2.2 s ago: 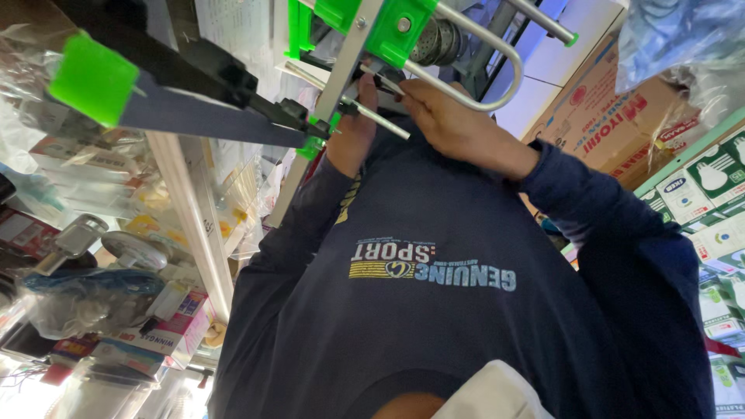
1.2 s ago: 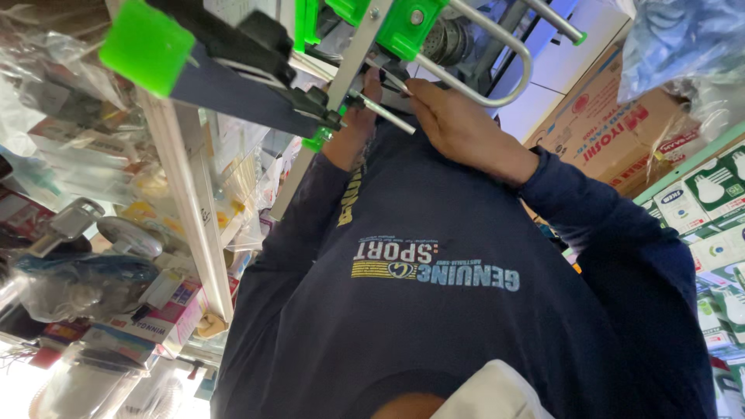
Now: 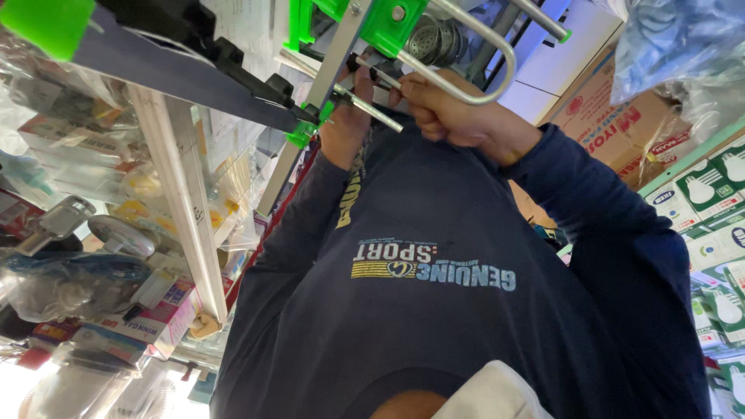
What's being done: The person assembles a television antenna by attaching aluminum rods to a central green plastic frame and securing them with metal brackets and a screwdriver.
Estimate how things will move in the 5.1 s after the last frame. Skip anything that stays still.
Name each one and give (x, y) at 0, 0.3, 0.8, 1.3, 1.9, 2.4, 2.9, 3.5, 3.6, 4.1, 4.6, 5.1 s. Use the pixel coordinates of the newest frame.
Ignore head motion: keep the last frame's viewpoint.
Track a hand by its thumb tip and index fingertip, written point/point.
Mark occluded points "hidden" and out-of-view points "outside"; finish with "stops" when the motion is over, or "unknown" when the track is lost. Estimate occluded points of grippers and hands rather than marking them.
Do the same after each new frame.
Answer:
TV antenna with green plastic fittings: (350, 23) (356, 32) (359, 32) (352, 29) (349, 34) (333, 31) (342, 32) (331, 26) (341, 25) (343, 7) (320, 3) outside
thin aluminum rod: (392, 83) (391, 87) (395, 90) (391, 88) (394, 89) (390, 88) (394, 85) (387, 79) (389, 82) (371, 75) (368, 74) (368, 66)
left hand: (367, 77)/(365, 70) (367, 78)/(365, 72) (370, 82)/(371, 78) (359, 79)/(357, 72) (361, 85)/(358, 72) (357, 79)/(349, 67) (365, 82)/(363, 71) (361, 78)/(357, 62) (362, 79)/(359, 62) (349, 76)/(344, 47) (219, 81)/(254, 18) (291, 105)/(279, 33)
right hand: (404, 86)/(397, 104) (404, 95)/(395, 100) (407, 92)/(404, 107) (409, 104)/(402, 86) (405, 94)/(395, 110) (400, 88)/(391, 105) (402, 92)/(395, 92) (395, 93)/(396, 83) (393, 92)/(392, 80) (384, 91)/(381, 77) (373, 89)/(375, 76) (376, 85)/(378, 72)

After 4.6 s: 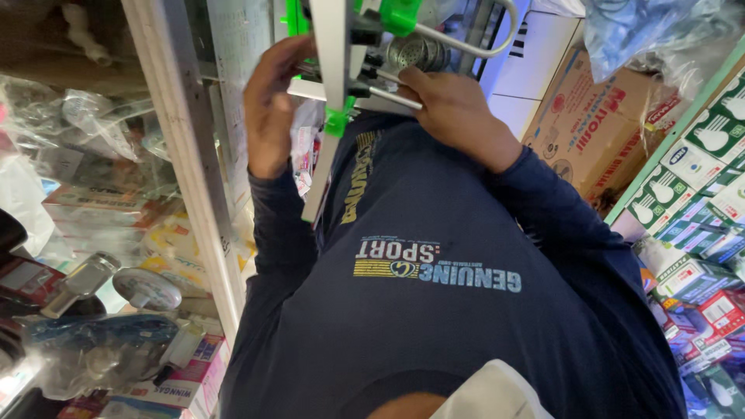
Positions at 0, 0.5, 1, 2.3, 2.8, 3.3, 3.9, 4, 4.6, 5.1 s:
TV antenna with green plastic fittings: (355, 21) (376, 14) outside (421, 16) (389, 66) (450, 16) outside outside (519, 3) outside
thin aluminum rod: (397, 80) (397, 73) (403, 75) (572, 92) (379, 228) (316, 105) (343, 61) (342, 60) (350, 54) (351, 54)
left hand: (285, 103)/(302, 44) (361, 109)/(341, 48) (365, 116)/(362, 69) (412, 131)/(408, 60) (345, 228)/(343, 184) (304, 117)/(300, 111) (333, 75)/(333, 59) (333, 72)/(329, 60) (342, 66)/(337, 51) (327, 72)/(343, 46)
right hand: (404, 94)/(404, 82) (407, 89)/(407, 77) (413, 91)/(417, 84) (571, 87)/(586, 73) (344, 205)/(369, 193) (398, 122)/(415, 74) (410, 65)/(430, 30) (414, 62)/(432, 32) (417, 59)/(426, 42) (415, 57)/(422, 38)

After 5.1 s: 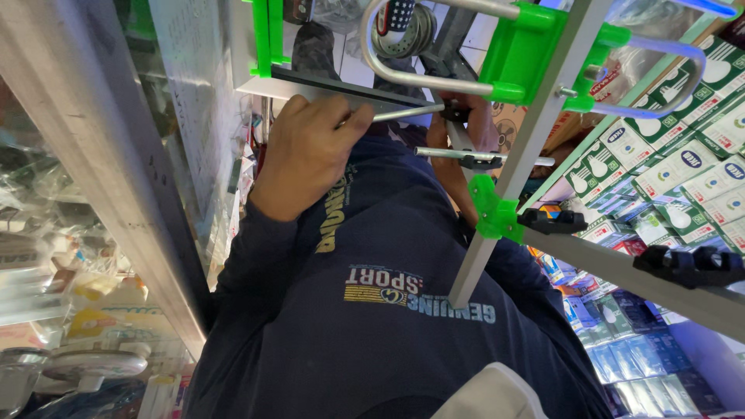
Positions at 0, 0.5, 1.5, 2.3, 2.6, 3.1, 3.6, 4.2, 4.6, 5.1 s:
TV antenna with green plastic fittings: (559, 70) (558, 70) (438, 36) (402, 54) (398, 55) (394, 52) (389, 53) (389, 55) (401, 60) (403, 68)
thin aluminum rod: (380, 116) (388, 115) (400, 102) (403, 115) (400, 109) (412, 112) hidden hidden hidden hidden
left hand: (349, 133)/(371, 109) (364, 125)/(377, 111) (391, 110)/(378, 104) (404, 114)/(384, 111) (403, 115)/(379, 115) (420, 114)/(399, 106) (408, 101)/(404, 92) (425, 143)/(431, 117) (414, 118)/(434, 98) (415, 112)/(423, 93)
right hand: (439, 108)/(452, 92) (440, 116)/(461, 92) (441, 126)/(460, 82) (418, 126)/(417, 101) (423, 120)/(422, 99) (421, 124)/(422, 99) (417, 130)/(420, 103) (415, 123)/(417, 91) (425, 136)/(440, 95) (436, 138)/(442, 115)

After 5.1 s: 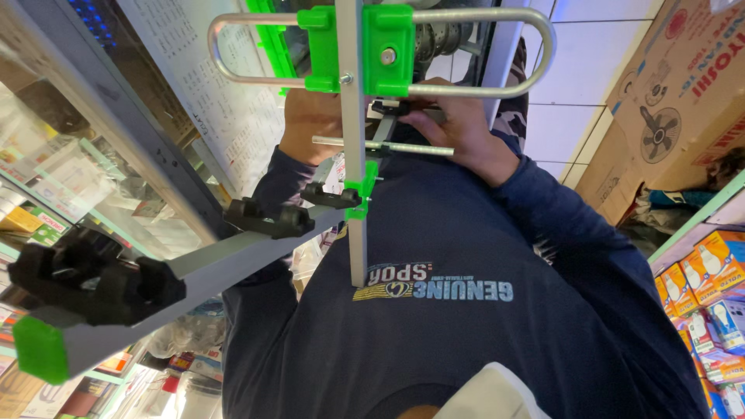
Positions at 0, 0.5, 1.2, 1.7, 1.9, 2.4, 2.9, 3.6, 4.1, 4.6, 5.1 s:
TV antenna with green plastic fittings: (352, 61) (354, 64) (351, 62) (359, 58) (360, 61) (362, 53) (412, 30) (695, 11) outside outside outside
thin aluminum rod: hidden hidden hidden hidden hidden hidden (428, 90) (534, 70) (639, 36) (643, 47) (654, 37)
left hand: (369, 96)/(371, 78) (366, 116)/(360, 92) (363, 100)/(361, 89) (370, 107)/(363, 86) (366, 104)/(364, 94) (372, 107)/(374, 92) (382, 112)/(389, 97) (518, 89)/(527, 72) (615, 54)/(595, 80) (666, 58)/(635, 60) (620, 73)/(611, 60)
right hand: (404, 118)/(405, 96) (399, 129)/(401, 108) (399, 122)/(386, 92) (407, 117)/(391, 92) (408, 118)/(389, 93) (406, 119)/(394, 94) (448, 93)/(428, 83) (584, 65)/(596, 45) (676, 31)/outside (677, 39)/outside (676, 39)/outside

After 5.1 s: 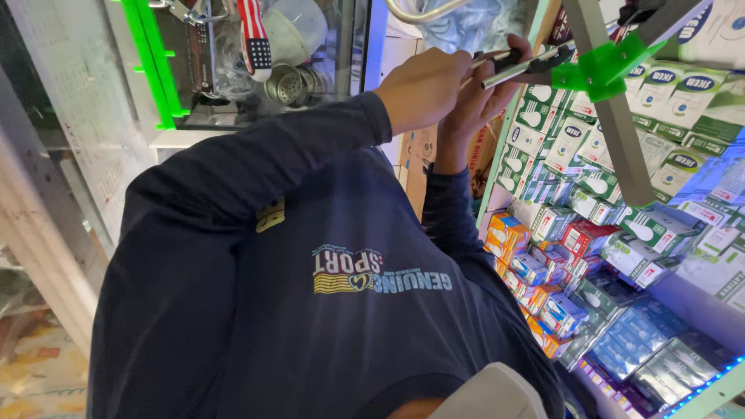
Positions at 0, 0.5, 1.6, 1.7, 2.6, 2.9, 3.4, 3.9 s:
TV antenna with green plastic fittings: (587, 23) (590, 20) (578, 22) (572, 24) (570, 20) (563, 24) (582, 13) outside
thin aluminum rod: (475, 62) (473, 65) (472, 62) (468, 66) (463, 64) (457, 68) (463, 63) (416, 82)
left hand: (461, 83)/(452, 77) (477, 68)/(454, 91) (464, 79)/(453, 77) (471, 71)/(453, 95) (468, 68)/(458, 74) (465, 71)/(453, 86) (452, 87)/(444, 72) outside
right hand: (486, 64)/(513, 38) (491, 64)/(519, 41) (478, 65)/(500, 44) (479, 66)/(502, 46) (471, 63)/(498, 45) (470, 65)/(495, 49) (471, 65)/(496, 46) (485, 59)/(496, 46)

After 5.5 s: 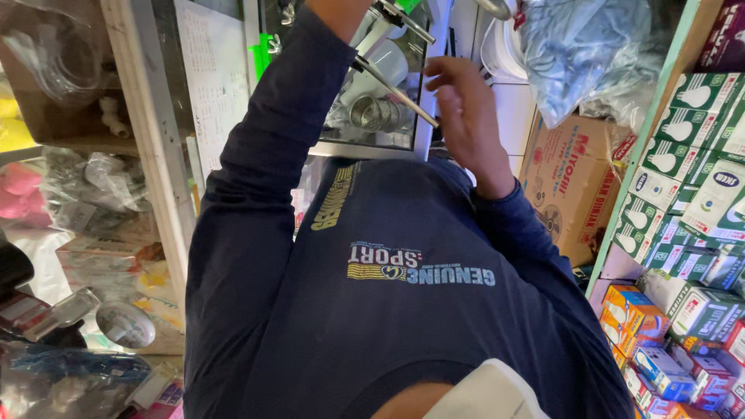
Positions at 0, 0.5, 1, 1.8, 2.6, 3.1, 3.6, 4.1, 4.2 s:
TV antenna with green plastic fittings: hidden hidden (410, 42) (393, 80) (384, 80) (392, 77) (392, 78) (387, 58) (394, 55)
thin aluminum rod: hidden (408, 100) (418, 154) (427, 179) (421, 182) (432, 175) (408, 150) stops
right hand: (442, 88)/(436, 66) (427, 116)/(417, 96) (427, 162)/(418, 146) (410, 49)/(406, 21) (422, 65)/(416, 37) unknown

